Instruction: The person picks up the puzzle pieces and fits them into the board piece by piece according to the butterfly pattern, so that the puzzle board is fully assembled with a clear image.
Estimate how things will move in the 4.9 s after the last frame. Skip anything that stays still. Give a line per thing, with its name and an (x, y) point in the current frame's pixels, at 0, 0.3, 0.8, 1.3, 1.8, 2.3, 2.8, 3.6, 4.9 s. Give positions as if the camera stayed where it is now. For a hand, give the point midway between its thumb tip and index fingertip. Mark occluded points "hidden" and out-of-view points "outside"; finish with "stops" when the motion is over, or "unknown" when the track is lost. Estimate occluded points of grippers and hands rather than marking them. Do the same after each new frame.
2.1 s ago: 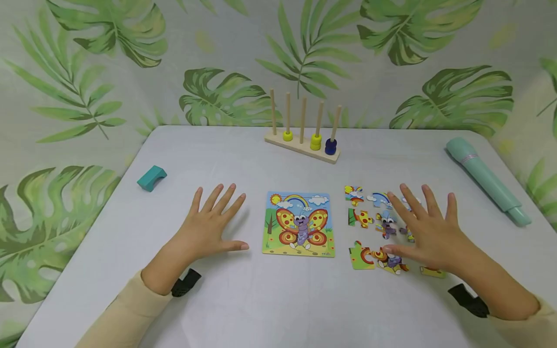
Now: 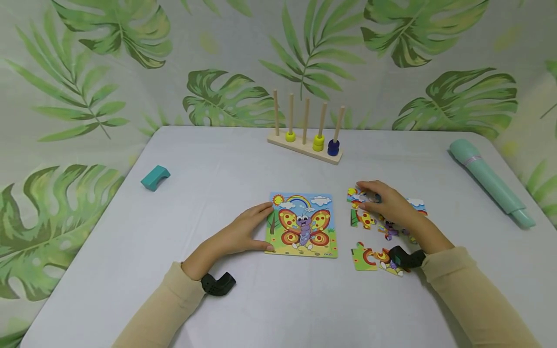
sun corner puzzle piece: (357, 194) (358, 195) (340, 185) (283, 197) stops
right hand: (360, 193) (361, 194) (342, 185) (291, 196) (288, 204) (288, 204) (288, 204) (355, 180) (379, 200)

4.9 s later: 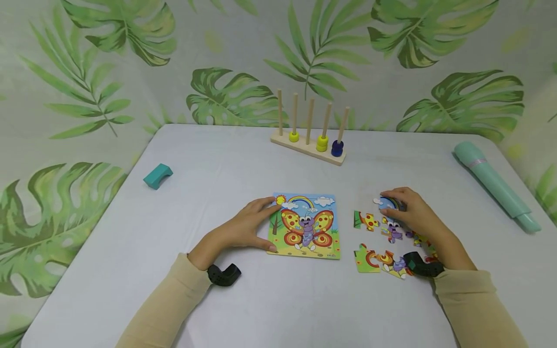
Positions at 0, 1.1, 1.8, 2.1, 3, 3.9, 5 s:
rainbow puzzle piece: (386, 202) (340, 183) (299, 204) stops
right hand: (383, 201) (336, 185) (301, 203) (300, 205) (304, 205) (348, 185) (420, 207)

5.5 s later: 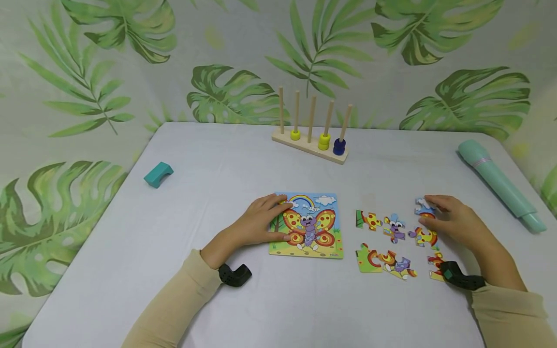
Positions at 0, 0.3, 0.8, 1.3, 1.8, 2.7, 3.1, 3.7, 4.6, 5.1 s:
cloud corner puzzle piece: (426, 208) (428, 201) (382, 191) (329, 199) stops
right hand: (423, 207) (426, 200) (380, 193) (326, 202) (321, 208) (321, 209) (323, 209) (323, 209) (362, 199) (367, 212)

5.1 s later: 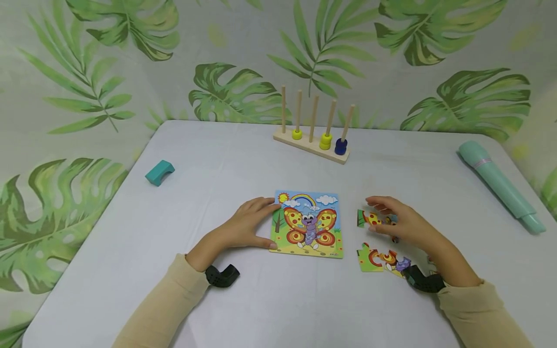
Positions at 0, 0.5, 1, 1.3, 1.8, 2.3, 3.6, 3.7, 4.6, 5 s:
tree and wing puzzle piece: (369, 218) (369, 218) (368, 213) (347, 211) (291, 219) (287, 218) stops
right hand: (369, 212) (369, 218) (366, 214) (344, 213) (296, 221) (290, 218) (295, 218) (296, 217) (329, 206) (382, 215)

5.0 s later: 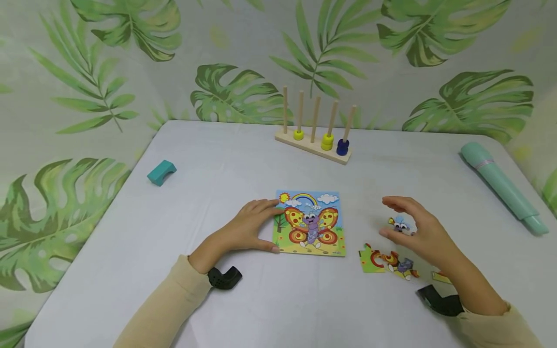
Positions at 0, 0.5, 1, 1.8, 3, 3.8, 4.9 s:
butterfly face puzzle piece: (399, 225) (399, 228) (399, 228) (360, 217) (310, 220) stops
right hand: (384, 216) (396, 224) (397, 227) (360, 217) (308, 219) (309, 219) (312, 214)

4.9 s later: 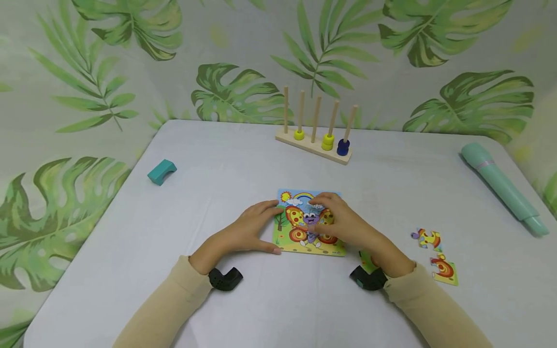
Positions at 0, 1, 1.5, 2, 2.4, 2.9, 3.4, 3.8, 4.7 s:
yellow wing puzzle piece: (428, 239) (428, 239) (428, 238) (429, 238) (429, 227) (372, 218) (331, 222) stops
right hand: (312, 214) (427, 220) (424, 231) (422, 236) (421, 225) (366, 218) (325, 221) stops

